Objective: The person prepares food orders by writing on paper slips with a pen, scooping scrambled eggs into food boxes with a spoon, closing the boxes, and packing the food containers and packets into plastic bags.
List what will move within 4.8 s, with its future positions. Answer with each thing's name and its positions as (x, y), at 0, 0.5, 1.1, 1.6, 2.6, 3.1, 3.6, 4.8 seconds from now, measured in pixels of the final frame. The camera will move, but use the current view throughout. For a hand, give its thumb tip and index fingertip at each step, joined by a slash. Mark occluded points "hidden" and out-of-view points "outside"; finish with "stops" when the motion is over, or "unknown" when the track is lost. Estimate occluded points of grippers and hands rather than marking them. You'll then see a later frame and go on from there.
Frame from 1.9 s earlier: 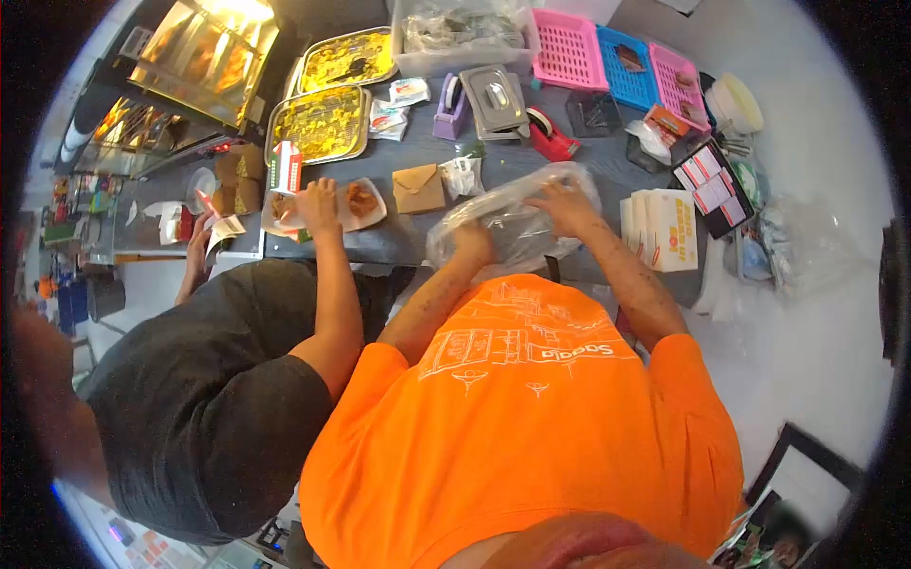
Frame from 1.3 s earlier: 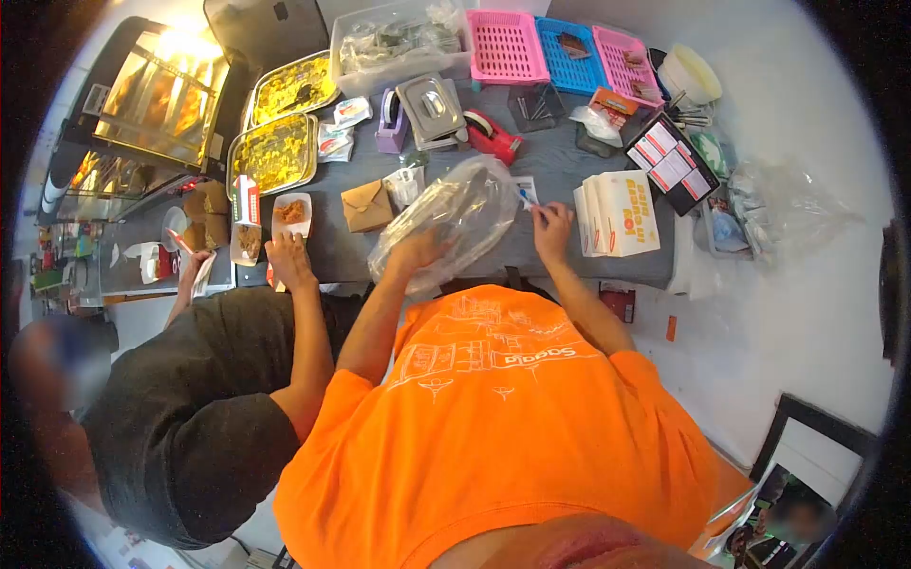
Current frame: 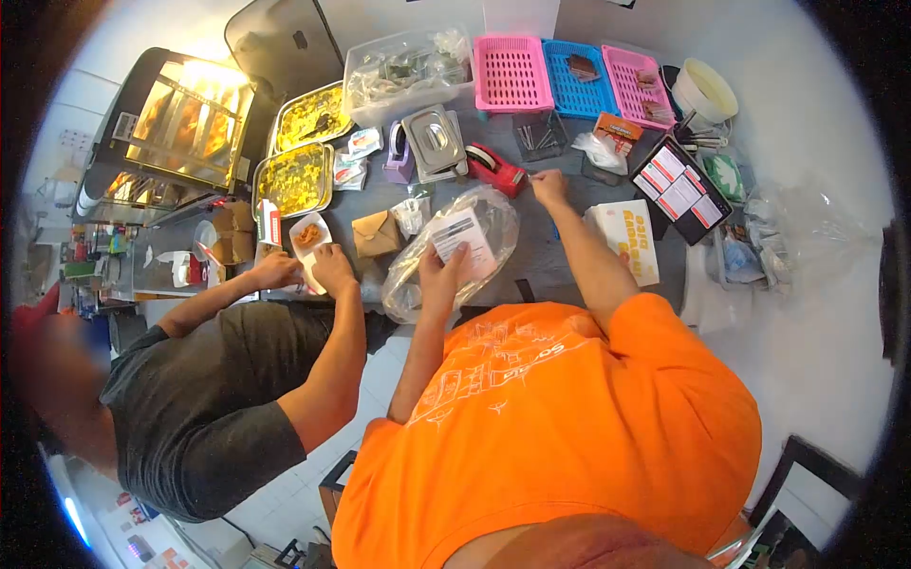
clear plastic bag: (444, 259) (444, 259) (444, 259) (444, 259) (454, 263) (411, 265) (406, 262) (498, 241)
stack of white and yellow food boxes: (626, 242) (626, 242) (618, 244) (566, 260) (432, 260) (414, 261) (392, 281) (464, 280)
white printed order slip: (463, 245) (629, 238) (626, 242) (573, 249) (430, 253) (413, 255) (397, 259) (468, 268)
left hand: (464, 246)/(458, 233) (628, 248)/(618, 258) (610, 243)/(584, 231) (547, 228)/(566, 239) (432, 317)/(436, 314) (349, 313)/(368, 315) (308, 313)/(324, 298) (432, 249)/(450, 267)
right hand: (525, 180)/(529, 180) (632, 206)/(632, 203) (644, 211)/(630, 211) (603, 251)/(567, 244) (490, 211)/(494, 210) (458, 183)/(473, 185) (496, 167)/(504, 156) (501, 242)/(472, 244)

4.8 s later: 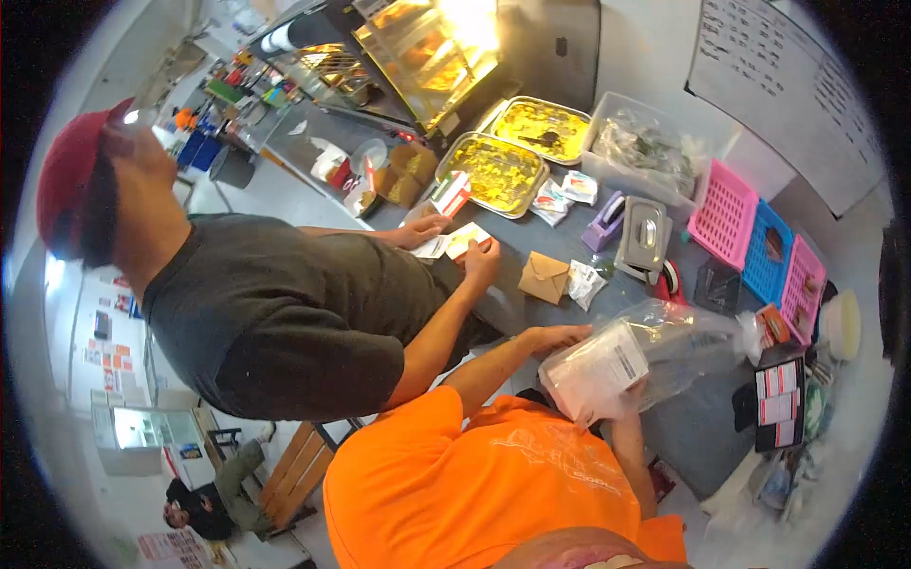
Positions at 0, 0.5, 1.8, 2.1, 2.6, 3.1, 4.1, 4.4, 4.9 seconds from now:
clear plastic bag: (641, 358) (631, 351) (691, 394) (696, 398) (694, 403) (698, 413) (623, 373) (590, 367) (582, 438)
stack of white and yellow food boxes: (595, 373) (610, 370) (679, 392) (683, 394) (681, 397) (685, 405) (608, 413) (543, 412) (577, 440)
white printed order slip: (605, 366) (617, 368) (681, 391) (683, 393) (681, 395) (684, 404) hidden hidden hidden
left hand: (590, 331)/(589, 352) (573, 366)/(587, 337) (619, 419)/(585, 391) (632, 416)/(593, 396) (632, 417)/(602, 407) (648, 437)/(608, 424) (596, 402)/(589, 387) (586, 394)/(578, 369) (588, 409)/(574, 358)
right hand: (645, 364)/(621, 348) (685, 370)/(682, 364) (759, 365)/(765, 355) (786, 350)/(785, 350) (771, 372)/(779, 365) (774, 364)/(777, 362) (562, 364)/(552, 357) (560, 365)/(546, 356) (737, 406)/(739, 372)

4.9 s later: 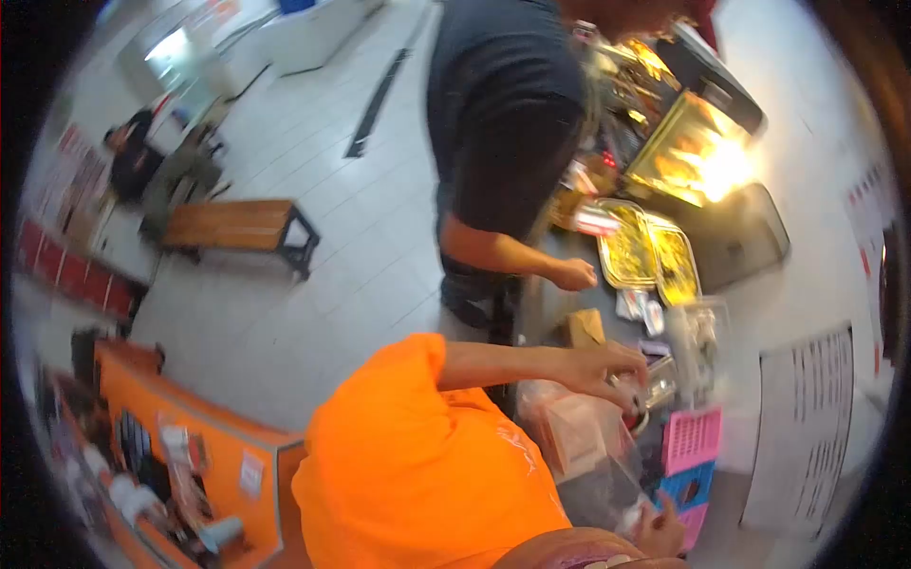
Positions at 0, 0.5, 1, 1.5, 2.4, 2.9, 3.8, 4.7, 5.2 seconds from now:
clear plastic bag: (584, 434) (607, 452) (617, 445) (620, 459) (666, 526) (627, 459) (591, 465) (580, 449) (581, 444)
stack of white and yellow food boxes: (572, 434) (593, 450) (616, 472) (606, 481) (650, 550) (617, 476) (579, 464) (564, 461) (566, 467)
left hand: (612, 418)/(639, 381) (599, 450)/(612, 444) (581, 475)/(608, 464) (595, 472)/(600, 465) (749, 530)/(742, 520) (637, 439)/(642, 425) (577, 468)/(592, 459) (567, 441)/(569, 439) (561, 444)/(558, 450)
right hand: (650, 516)/(665, 498) (588, 449)/(610, 443) (608, 443)/(632, 444) (626, 452)/(633, 453) (630, 530)/(641, 526) (659, 465)/(655, 464) (663, 474)/(661, 472) (579, 468)/(574, 470) (584, 456)/(580, 457)

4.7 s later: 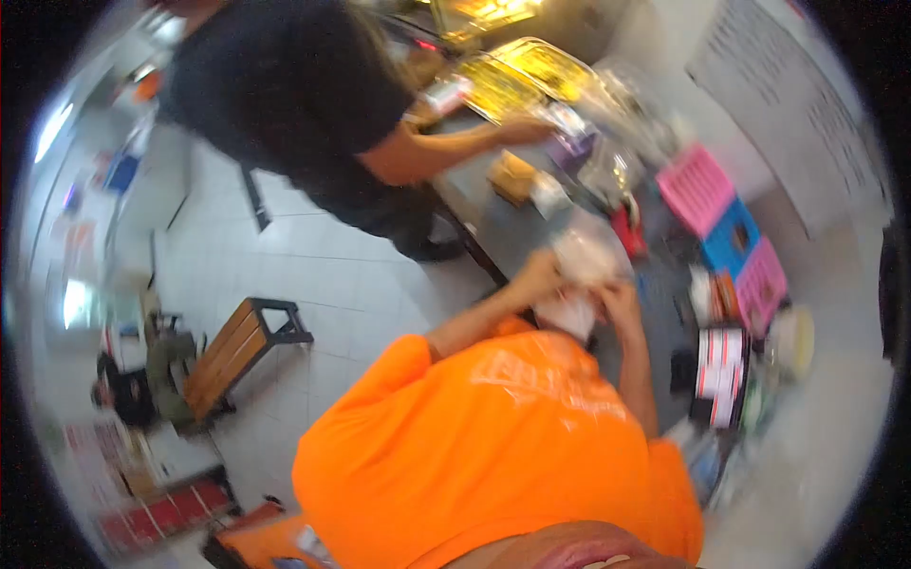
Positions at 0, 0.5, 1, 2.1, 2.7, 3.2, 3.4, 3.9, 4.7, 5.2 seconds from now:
clear plastic bag: (581, 270) (573, 265) (577, 268) (557, 295) (500, 377) (363, 561) outside (364, 566) (364, 566) hidden
stack of white and yellow food boxes: (575, 292) (576, 296) (577, 297) (559, 300) (490, 396) (358, 545) (355, 559) (356, 562) (356, 562) hidden
white printed order slip: hidden hidden hidden hidden (513, 420) (427, 517) (399, 542) outside hidden hidden
clear plastic bag: hidden hidden hidden hidden hidden hidden hidden hidden (517, 524) (632, 422)
left hand: (566, 273)/(569, 271) (563, 280)/(567, 288) (564, 280)/(565, 286) (641, 244)/(638, 241) (609, 331)/(614, 325) outside outside (350, 545)/(374, 557) (614, 475)/(595, 518) (661, 340)/(673, 347)
right hand: (595, 287)/(593, 293) (588, 273)/(586, 277) (588, 275)/(586, 278) (624, 277)/(629, 282) (442, 434)/(475, 441) (336, 546)/(345, 545) (331, 559)/(339, 554) (294, 555)/(289, 556) outside/(522, 565) (692, 473)/(690, 452)

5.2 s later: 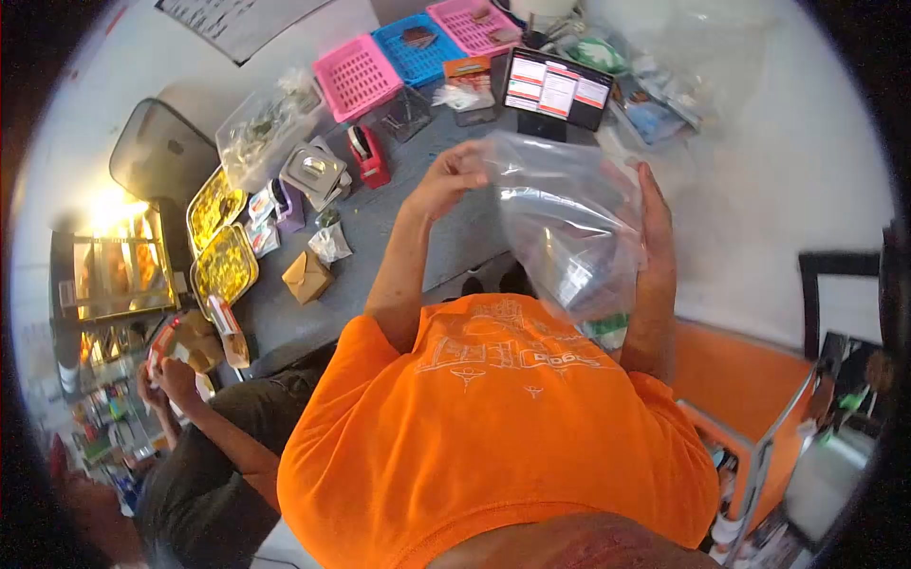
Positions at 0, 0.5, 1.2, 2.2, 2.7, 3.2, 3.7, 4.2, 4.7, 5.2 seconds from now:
clear plastic bag: (567, 228) (558, 133) (425, 245) (441, 233) (429, 241) (448, 210) (475, 249) (495, 224) (504, 188) (492, 198)
small brown paper box: (306, 276) (306, 276) (306, 276) (306, 276) (306, 276) (306, 276) (306, 276) (306, 276) (343, 281) (366, 277)
white packet: (329, 243) (329, 243) (329, 243) (329, 243) (329, 243) (329, 243) (329, 243) (329, 243) (329, 243) (364, 232)
left hand: (481, 177)/(494, 160) (496, 118)/(489, 87) (426, 236)/(418, 245) (352, 259)/(368, 260) (420, 266)/(408, 246) (399, 288)/(399, 284) (409, 280)/(409, 263) (387, 248)/(381, 248) (358, 260)/(325, 260) (322, 237)/(309, 227)
right hand: (646, 165)/(622, 158) (600, 79)/(580, 79) (435, 208)/(446, 201) (510, 194)/(504, 191) (484, 221)/(473, 195) (528, 213)/(523, 202) (533, 198)/(520, 205) (536, 189)/(531, 179) (456, 213)/(439, 201) (373, 238)/(354, 225)

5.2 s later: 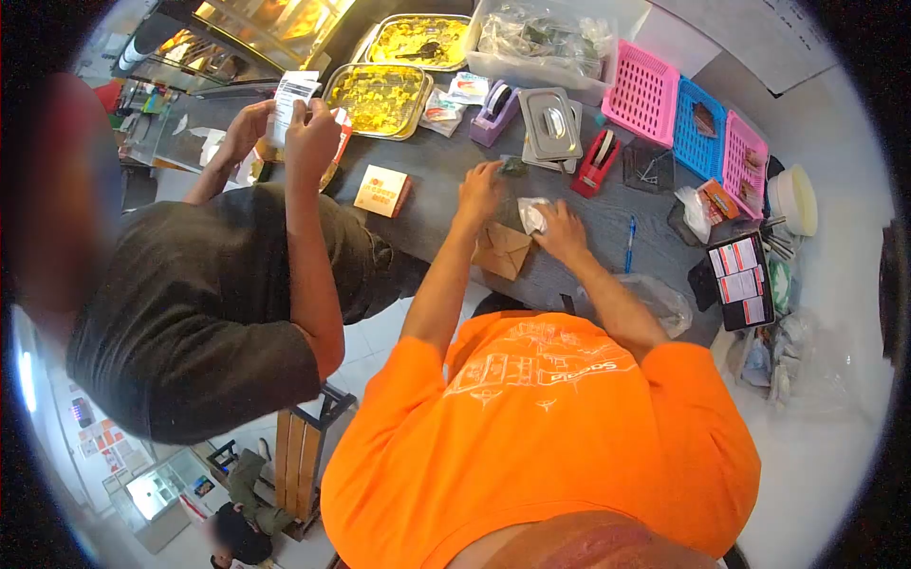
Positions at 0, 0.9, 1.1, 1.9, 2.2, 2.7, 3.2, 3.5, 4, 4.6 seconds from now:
small brown paper box: (503, 250) (501, 260) (500, 260) (530, 252) (530, 252) (530, 252) (530, 252) (530, 252) (530, 252) (555, 248)
white packet: (535, 215) (504, 246) (507, 249) (535, 233) (534, 237) (527, 238) (562, 272) stops
red and green box of fried chicken: hidden hidden hidden hidden (243, 144) (243, 144) (243, 144) (473, 199) (446, 178) (488, 200)
left hand: (506, 183)/(503, 162) (481, 249)/(484, 239) (490, 254)/(487, 238) (488, 234)/(476, 218) (474, 236)/(464, 224) (415, 223)/(419, 216) (441, 206)/(446, 215) (445, 213)/(444, 206) (444, 217)/(447, 212) (469, 206)/(468, 210)
right hand: (540, 231)/(538, 205) (505, 267)/(489, 246) (518, 248)/(526, 220) (539, 250)/(575, 228) (529, 257)/(551, 229) (521, 243)/(543, 212) (520, 214)/(535, 196) (527, 213)/(534, 199) (496, 187)/(505, 169) (550, 273)/(553, 220)

